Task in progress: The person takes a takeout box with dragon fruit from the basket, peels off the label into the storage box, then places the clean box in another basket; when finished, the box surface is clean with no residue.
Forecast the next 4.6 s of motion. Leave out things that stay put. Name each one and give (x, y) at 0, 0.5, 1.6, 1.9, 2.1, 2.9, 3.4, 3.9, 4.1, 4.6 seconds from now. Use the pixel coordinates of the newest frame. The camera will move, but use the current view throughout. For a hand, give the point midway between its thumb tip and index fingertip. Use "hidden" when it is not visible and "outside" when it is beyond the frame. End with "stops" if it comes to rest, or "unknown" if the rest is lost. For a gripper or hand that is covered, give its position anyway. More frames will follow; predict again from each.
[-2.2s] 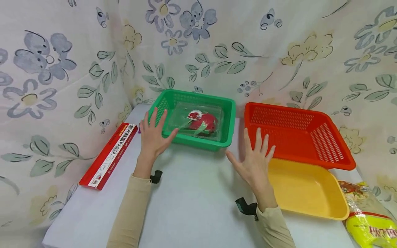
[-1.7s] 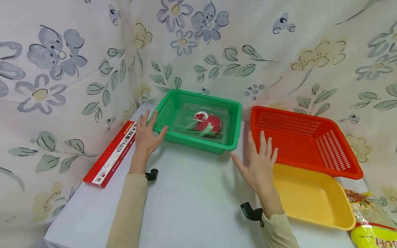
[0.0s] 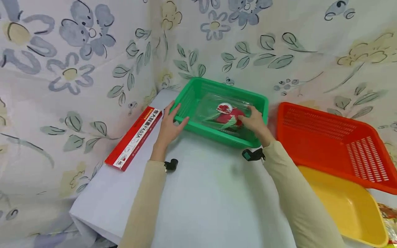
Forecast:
clear plastic takeout box with dragon fruit: (223, 114) (220, 113) (223, 104) (232, 110) (237, 114) (248, 143) (248, 164) (243, 180) (241, 183) (241, 184)
round red and white fruit label: (225, 108) (221, 107) (227, 96) (235, 100) (243, 105) (255, 136) (253, 156) (247, 173) (243, 177) (243, 177)
right hand: (244, 110) (246, 108) (259, 100) (272, 107) (281, 112) (298, 144) (297, 165) (288, 181) (283, 185) (280, 184)

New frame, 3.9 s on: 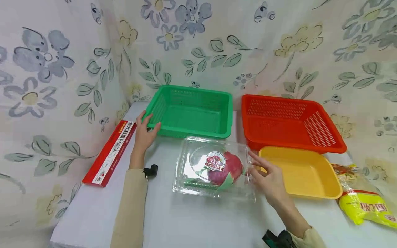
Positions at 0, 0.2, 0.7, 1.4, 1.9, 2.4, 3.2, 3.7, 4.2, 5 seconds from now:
left hand: (155, 118) (155, 118) (155, 118) (155, 118) (155, 118) (152, 116) (196, 136) (199, 151) (197, 157) (194, 159)
right hand: (249, 161) (247, 165) (246, 165) (245, 162) (243, 161) (242, 161) (242, 161) (242, 161) (241, 161) (216, 165)

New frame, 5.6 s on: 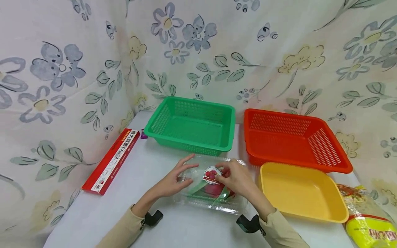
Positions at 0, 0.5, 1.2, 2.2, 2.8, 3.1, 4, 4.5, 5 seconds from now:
round red and white fruit label: (212, 176) (213, 177) (214, 178) (218, 171) (221, 172) (222, 172) (227, 169) stops
right hand: (215, 174) (217, 174) (218, 174) (223, 169) (227, 168) (228, 167) (232, 164) stops

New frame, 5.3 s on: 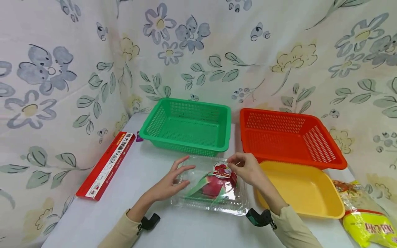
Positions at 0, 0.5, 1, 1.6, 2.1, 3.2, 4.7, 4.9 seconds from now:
round red and white fruit label: (222, 171) (222, 170) (228, 165) (250, 159) (271, 169) (280, 186) stops
right hand: (227, 166) (228, 165) (234, 161) (257, 156) (277, 167) (290, 182) unknown

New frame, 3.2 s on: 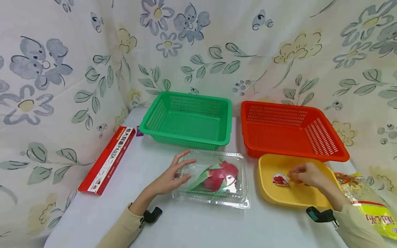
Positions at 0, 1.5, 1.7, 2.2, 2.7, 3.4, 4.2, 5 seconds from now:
clear plastic takeout box with dragon fruit: (212, 178) (211, 177) (211, 177) (215, 177) (216, 176) (214, 174) (225, 173) (249, 139)
left hand: (192, 170) (190, 168) (189, 167) (189, 167) (189, 163) (186, 162) (192, 156) (214, 126)

